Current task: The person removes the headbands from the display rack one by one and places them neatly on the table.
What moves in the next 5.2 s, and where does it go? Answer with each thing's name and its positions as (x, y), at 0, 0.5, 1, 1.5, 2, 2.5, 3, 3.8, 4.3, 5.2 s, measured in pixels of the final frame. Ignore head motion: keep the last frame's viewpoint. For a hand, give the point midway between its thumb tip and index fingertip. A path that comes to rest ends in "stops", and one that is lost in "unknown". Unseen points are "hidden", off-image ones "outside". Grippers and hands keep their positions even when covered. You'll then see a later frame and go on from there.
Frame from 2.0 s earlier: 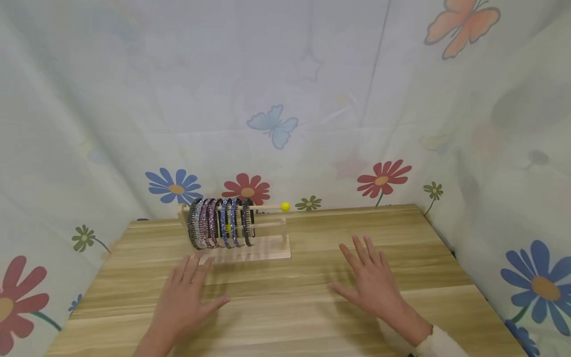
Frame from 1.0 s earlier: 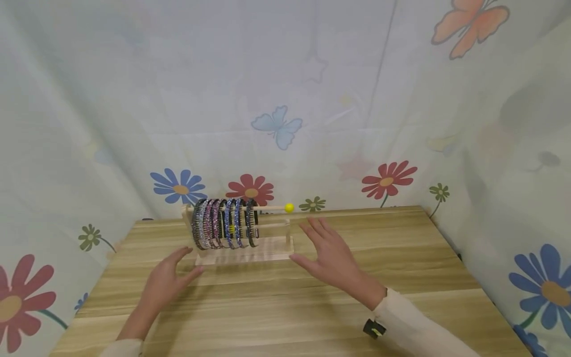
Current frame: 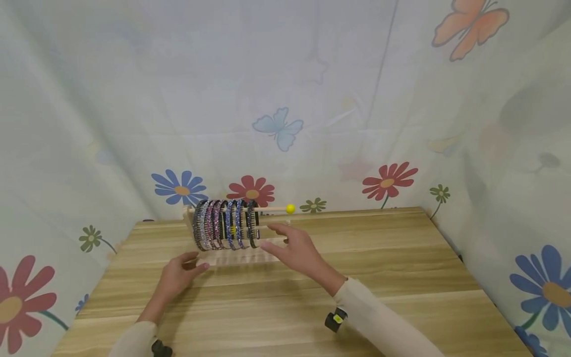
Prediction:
black rhinestone headband: (252, 222) (252, 222) (252, 221) (252, 221) (258, 215) (263, 210) (266, 205) (277, 195) (291, 191) (327, 191)
right hand: (258, 232) (250, 233) (245, 232) (248, 232) (256, 227) (260, 223) (263, 218) (273, 207) (286, 203) (317, 199)

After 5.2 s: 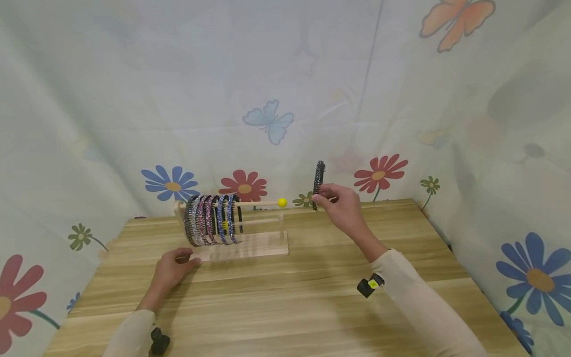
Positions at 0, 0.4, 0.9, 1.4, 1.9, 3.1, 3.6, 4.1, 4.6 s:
black rhinestone headband: (319, 184) (327, 191) (344, 200) (364, 204) (379, 210) (404, 220) (406, 224) stops
right hand: (309, 193) (313, 196) (325, 198) (340, 200) (351, 204) (377, 212) (379, 219) stops

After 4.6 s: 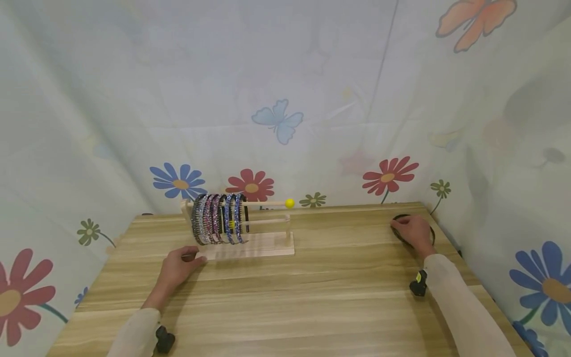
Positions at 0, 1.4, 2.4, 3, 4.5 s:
blue rhinestone headband: (239, 217) (239, 217) (239, 217) (239, 217) (249, 211)
right hand: (385, 221) (324, 188) (254, 219) (237, 227) (244, 222)

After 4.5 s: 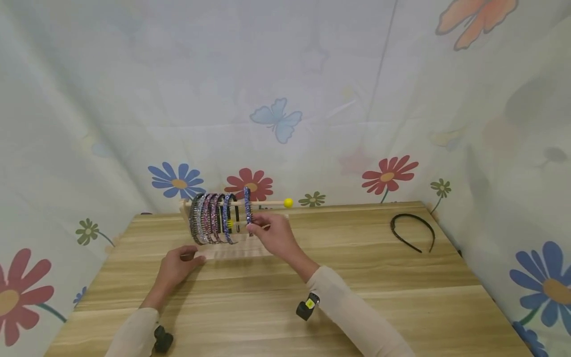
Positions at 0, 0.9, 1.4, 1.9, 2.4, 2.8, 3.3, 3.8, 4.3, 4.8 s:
blue rhinestone headband: (248, 210) (257, 201) (263, 196) (274, 191) (287, 189) (299, 187) (317, 186) (336, 189) (352, 202) (362, 214)
right hand: (242, 222) (254, 212) (257, 208) (268, 201) (280, 197) (289, 194) (305, 189) (319, 188) (330, 197) (336, 208)

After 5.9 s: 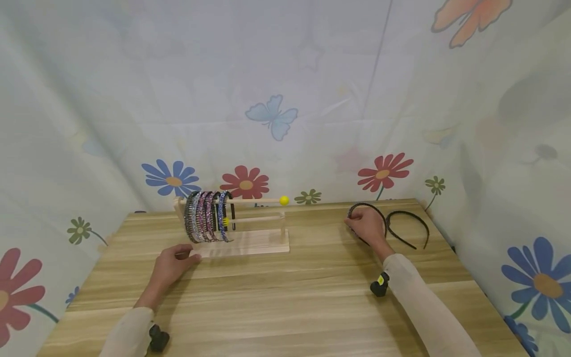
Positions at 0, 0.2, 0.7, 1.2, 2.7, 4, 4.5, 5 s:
right hand: (339, 221) (339, 222) (339, 225) (338, 222) (311, 195) (234, 225) (221, 225) (217, 226)

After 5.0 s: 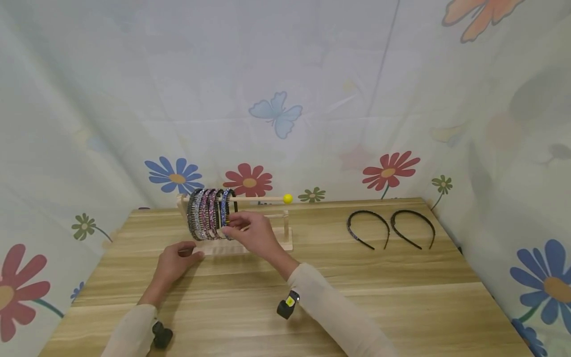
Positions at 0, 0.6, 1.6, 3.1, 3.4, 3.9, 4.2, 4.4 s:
blue rhinestone headband: (226, 212) (232, 210) (244, 202) (265, 188) (273, 187) (286, 185) (297, 187) (300, 190)
right hand: (220, 224) (227, 221) (242, 215) (259, 198) (265, 195) (275, 192) (285, 191) (288, 192)

